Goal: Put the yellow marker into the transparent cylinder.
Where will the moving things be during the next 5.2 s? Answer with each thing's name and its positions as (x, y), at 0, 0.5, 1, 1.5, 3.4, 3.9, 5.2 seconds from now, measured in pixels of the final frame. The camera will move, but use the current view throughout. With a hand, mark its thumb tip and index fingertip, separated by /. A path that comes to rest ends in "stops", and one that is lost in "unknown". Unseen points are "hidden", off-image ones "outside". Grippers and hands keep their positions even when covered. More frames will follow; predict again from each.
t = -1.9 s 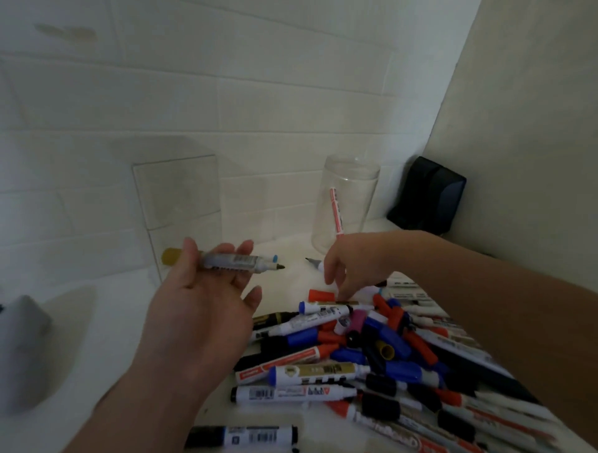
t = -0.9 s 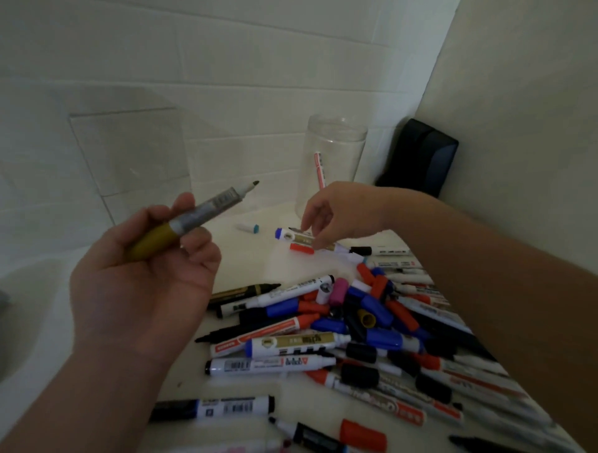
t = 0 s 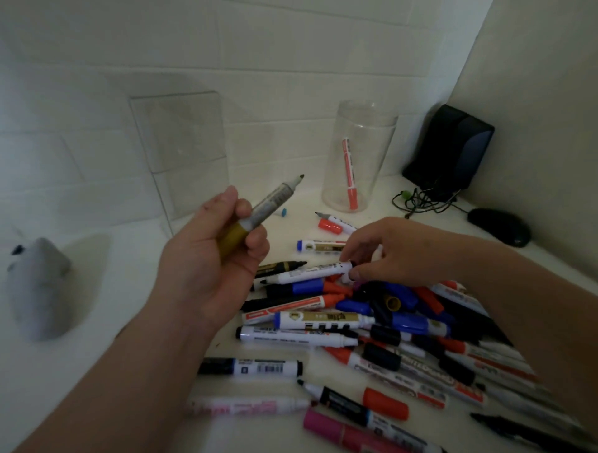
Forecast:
yellow marker with grey barrel: (257, 216) (249, 193) (268, 218) (322, 252) (246, 255) (422, 391) (415, 430)
yellow marker cap: (231, 239) (248, 247) (265, 256) (362, 286) (385, 345) (501, 278) (582, 261)
left hand: (240, 190)/(239, 204) (250, 208)/(233, 182) (262, 201)/(295, 202) (353, 255)/(356, 256) (231, 165)/(229, 252) (453, 351)/(450, 403) (459, 380)/(461, 447)
right hand: (346, 274)/(339, 261) (354, 247)/(350, 244) (415, 275)/(410, 266) (354, 301)/(373, 287) (361, 336)/(352, 325) (505, 251)/(479, 274) (572, 213)/(550, 247)

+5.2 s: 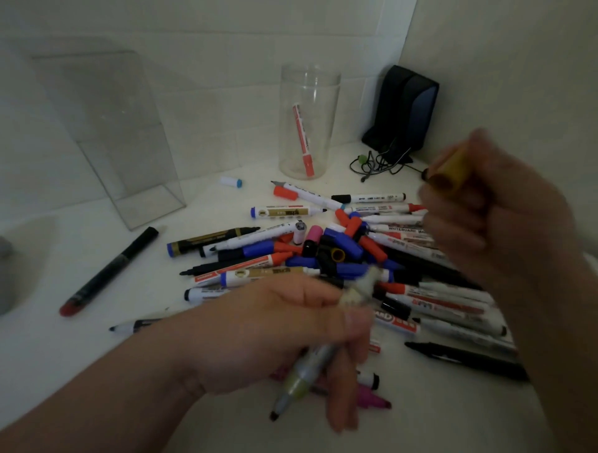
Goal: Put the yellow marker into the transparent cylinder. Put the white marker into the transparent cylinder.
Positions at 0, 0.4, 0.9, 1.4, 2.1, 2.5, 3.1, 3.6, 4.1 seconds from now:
yellow marker with grey barrel: (324, 344) (235, 189) (280, 217) (286, 204) (203, 207) (200, 219) (194, 226) (189, 231) (189, 231)
yellow marker cap: (451, 172) (345, 253) (339, 249) hidden hidden hidden hidden (173, 237) (173, 237)
plain white marker: (308, 196) (308, 196) (308, 196) (308, 196) (308, 196) (308, 196) (303, 190) (224, 182) (160, 151)
left hand: (364, 298)/(362, 351) (208, 149)/(251, 149) (283, 188)/(303, 201) (314, 224)/(331, 219) (202, 206)/(191, 212) (193, 218)/(183, 216) (239, 188)/(224, 212) (217, 157)/(231, 193) (172, 148)/(178, 154)
right hand: (462, 139)/(443, 171) (328, 267)/(347, 243) (320, 247)/(335, 232) (315, 242)/(307, 235) (309, 273)/(314, 279) (316, 265)/(317, 272) (307, 189)/(305, 177) (222, 186)/(221, 177) (227, 178)/(237, 179)

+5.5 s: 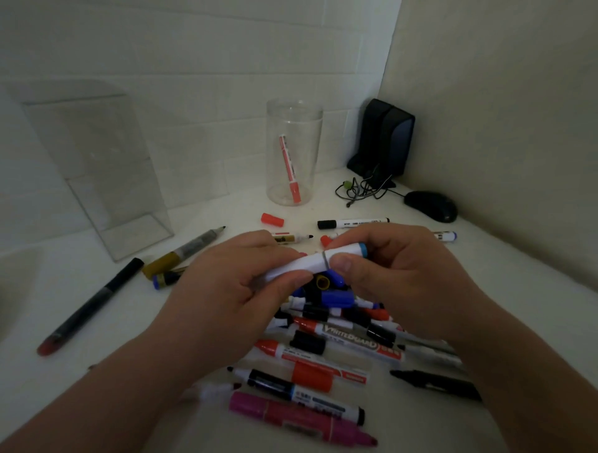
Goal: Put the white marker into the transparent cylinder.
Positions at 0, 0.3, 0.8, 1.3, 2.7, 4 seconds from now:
white cap with teal end: (347, 253) (344, 255) (350, 159) hidden (287, 134) (287, 134)
plain white marker: (299, 266) (303, 268) (307, 198) (306, 98) (294, 164) (294, 164)
white whiteboard marker with black tip: hidden hidden hidden hidden (391, 274) (360, 245)
left hand: (302, 268)/(311, 260) (306, 271)/(316, 268) (249, 213)/(259, 223) (231, 209)/(216, 256) (291, 262)/(272, 284) (268, 228)/(282, 215)
right hand: (338, 259)/(323, 256) (328, 263)/(320, 259) (324, 159)/(321, 172) (301, 53)/(308, 57) (395, 281)/(395, 265) (384, 263)/(372, 245)

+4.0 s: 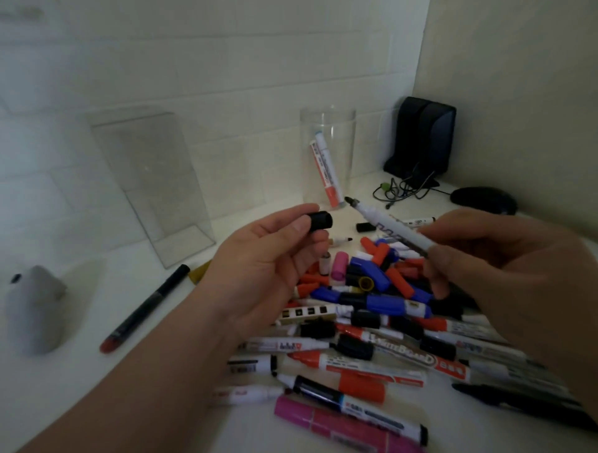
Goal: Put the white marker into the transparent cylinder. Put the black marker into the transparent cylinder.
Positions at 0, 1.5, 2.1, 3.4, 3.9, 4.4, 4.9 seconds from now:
white whiteboard marker with black tip: (406, 234) (373, 286) (376, 239) (360, 96) (330, 171) stops
black marker cap: (318, 221) (334, 275) (301, 223) (379, 43) (342, 141) stops
all-black marker: (523, 405) (523, 405) (523, 405) (523, 405) (523, 405) (523, 405) (543, 412)
left hand: (306, 224)/(320, 212) (341, 225)/(337, 291) (322, 229)/(338, 226) (294, 213)/(306, 212) (299, 223)/(309, 224) (322, 245)/(326, 248) (353, 272)/(353, 274)
right hand: (436, 252)/(420, 233) (397, 301)/(378, 281) (422, 262)/(411, 245) (338, 85)/(342, 95) (325, 78)/(336, 74) (421, 264)/(422, 256) (504, 401)/(529, 393)

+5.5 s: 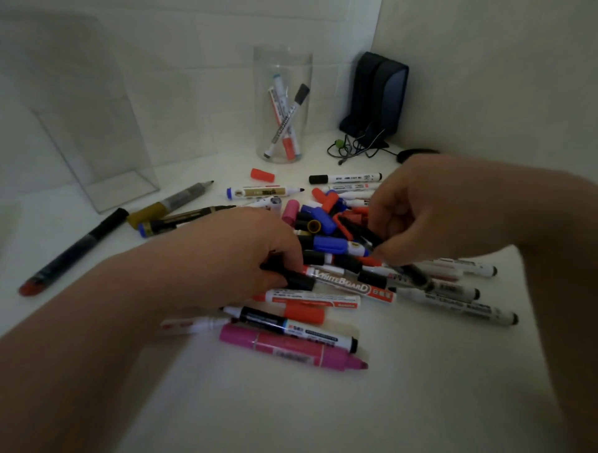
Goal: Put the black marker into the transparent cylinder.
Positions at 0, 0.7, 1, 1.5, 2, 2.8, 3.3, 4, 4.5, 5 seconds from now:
all-black marker: (385, 250) (381, 214) (362, 204) (367, 206) (360, 208) (360, 199) (360, 202) (346, 217) (369, 184) (360, 208)
black marker cap with clip: (296, 279) (301, 237) (286, 185) (290, 195) (289, 198) (284, 175) (300, 197) (292, 200) (256, 164) (295, 207)
left hand: (292, 278)/(311, 267) (296, 246)/(314, 230) (296, 205)/(296, 183) (291, 213)/(301, 191) (300, 216)/(302, 193) (283, 185)/(289, 168) (304, 202)/(310, 191) (313, 213)/(314, 203) (286, 175)/(285, 165) (313, 216)/(322, 201)
right hand: (369, 252)/(377, 247) (360, 205)/(358, 210) (364, 205)/(329, 178) (367, 215)/(329, 180) (365, 222)/(328, 187) (363, 211)/(329, 179) (353, 220)/(321, 175) (339, 220)/(324, 232) (363, 196)/(340, 167) (342, 231)/(319, 208)

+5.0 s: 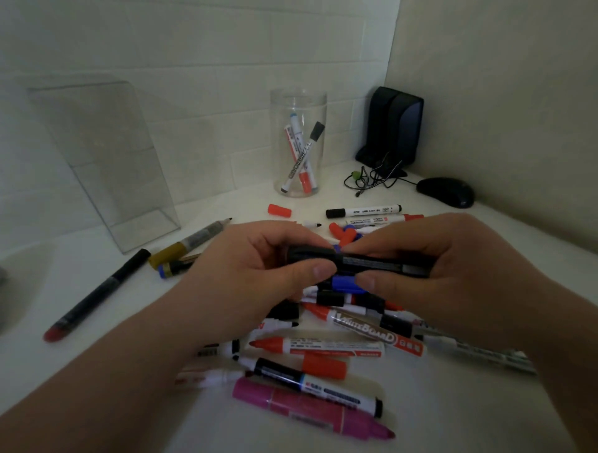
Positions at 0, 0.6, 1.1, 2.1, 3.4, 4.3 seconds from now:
all-black marker: (378, 264) (352, 255) (324, 244) (311, 261) (311, 259) (288, 243)
black marker cap with clip: (310, 255) (302, 218) (271, 200) (358, 243) hidden (310, 229)
left hand: (329, 268)/(339, 250) (319, 239)/(334, 228) (279, 200)/(302, 209) (339, 257)/(359, 241) (341, 262)/(355, 231) (316, 243)/(311, 239)
right hand: (360, 284)/(335, 261) (342, 263)/(338, 267) (344, 269)/(348, 285) (363, 256)/(351, 236) (347, 254)/(337, 257) (398, 324)/(380, 312)

